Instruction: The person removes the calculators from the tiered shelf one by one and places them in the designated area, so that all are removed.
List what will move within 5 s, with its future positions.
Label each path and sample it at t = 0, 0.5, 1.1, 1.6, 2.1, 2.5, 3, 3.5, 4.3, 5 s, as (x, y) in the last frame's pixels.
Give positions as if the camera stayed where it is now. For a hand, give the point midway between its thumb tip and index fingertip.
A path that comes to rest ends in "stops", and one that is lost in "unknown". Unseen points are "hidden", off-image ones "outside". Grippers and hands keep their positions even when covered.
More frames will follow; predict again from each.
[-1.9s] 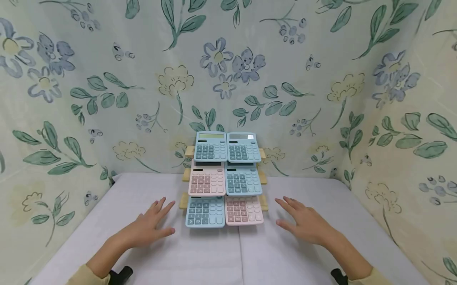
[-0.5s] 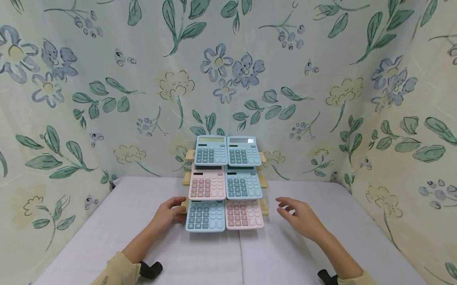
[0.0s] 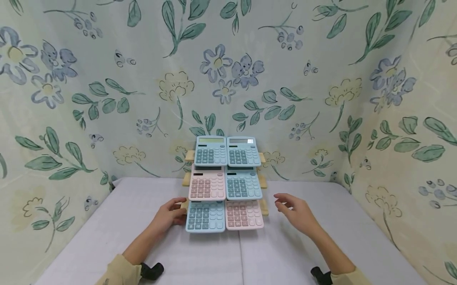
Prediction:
right hand: (278, 201) (278, 191) (274, 171) (270, 162) (266, 159) (263, 159) (261, 160) (260, 161) (260, 161) (265, 160)

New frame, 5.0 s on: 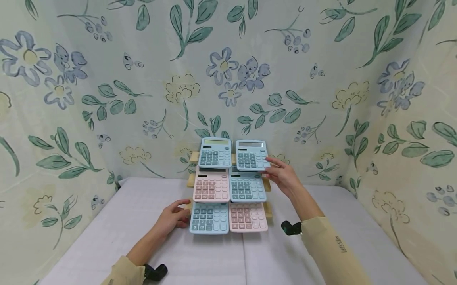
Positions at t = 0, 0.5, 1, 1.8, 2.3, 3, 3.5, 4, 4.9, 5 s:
light blue calculator: (253, 155) (259, 154) (270, 155) (288, 160) (300, 165) (310, 175) (315, 182) (317, 189) (320, 191) (320, 192)
right hand: (270, 163) (277, 162) (288, 164) (308, 168) (320, 173) (330, 183) (335, 190) (334, 195) (343, 202) (344, 202)

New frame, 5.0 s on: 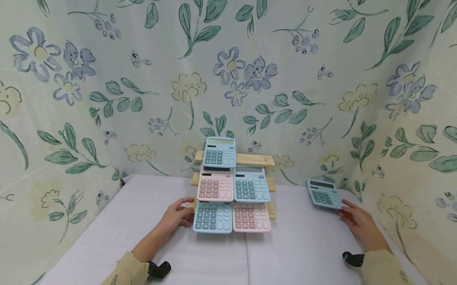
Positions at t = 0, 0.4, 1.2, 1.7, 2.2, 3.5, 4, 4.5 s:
right hand: (349, 205) (349, 206) (347, 206) (347, 207) (348, 208) (346, 199) (329, 188) (314, 181)

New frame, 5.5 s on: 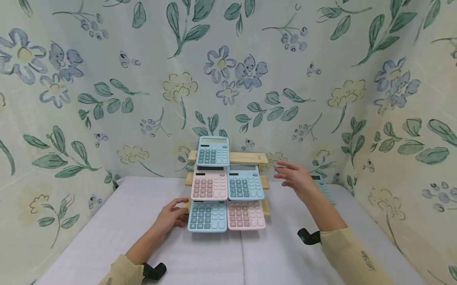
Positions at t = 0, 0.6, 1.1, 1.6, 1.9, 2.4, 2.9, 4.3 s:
right hand: (281, 166) (267, 161) (254, 160) (242, 160) (239, 160) (235, 160) (232, 160) (230, 161)

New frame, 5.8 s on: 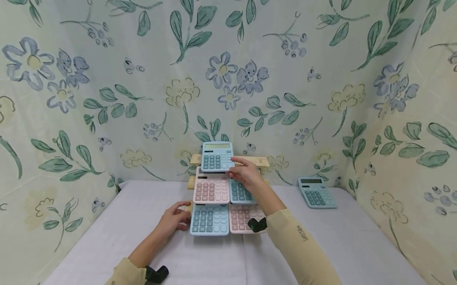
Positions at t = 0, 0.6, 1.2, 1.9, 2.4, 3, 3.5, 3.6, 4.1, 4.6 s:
light blue calculator: (218, 157) (222, 154) (233, 151) (247, 150) (257, 150) (271, 152) (282, 155) (283, 157) (288, 164) (290, 171)
right hand: (233, 164) (238, 163) (250, 159) (265, 159) (275, 159) (289, 162) (301, 165) (302, 166) (307, 173) (309, 181)

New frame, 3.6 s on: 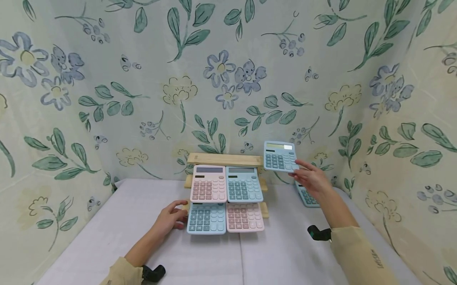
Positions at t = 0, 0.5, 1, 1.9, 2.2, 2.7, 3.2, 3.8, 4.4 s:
light blue calculator: (281, 156) (285, 163) (287, 170) (284, 186) (283, 188) stops
right hand: (299, 165) (304, 172) (306, 180) (302, 194) (301, 197) (301, 198) (301, 198) (302, 199) (305, 201)

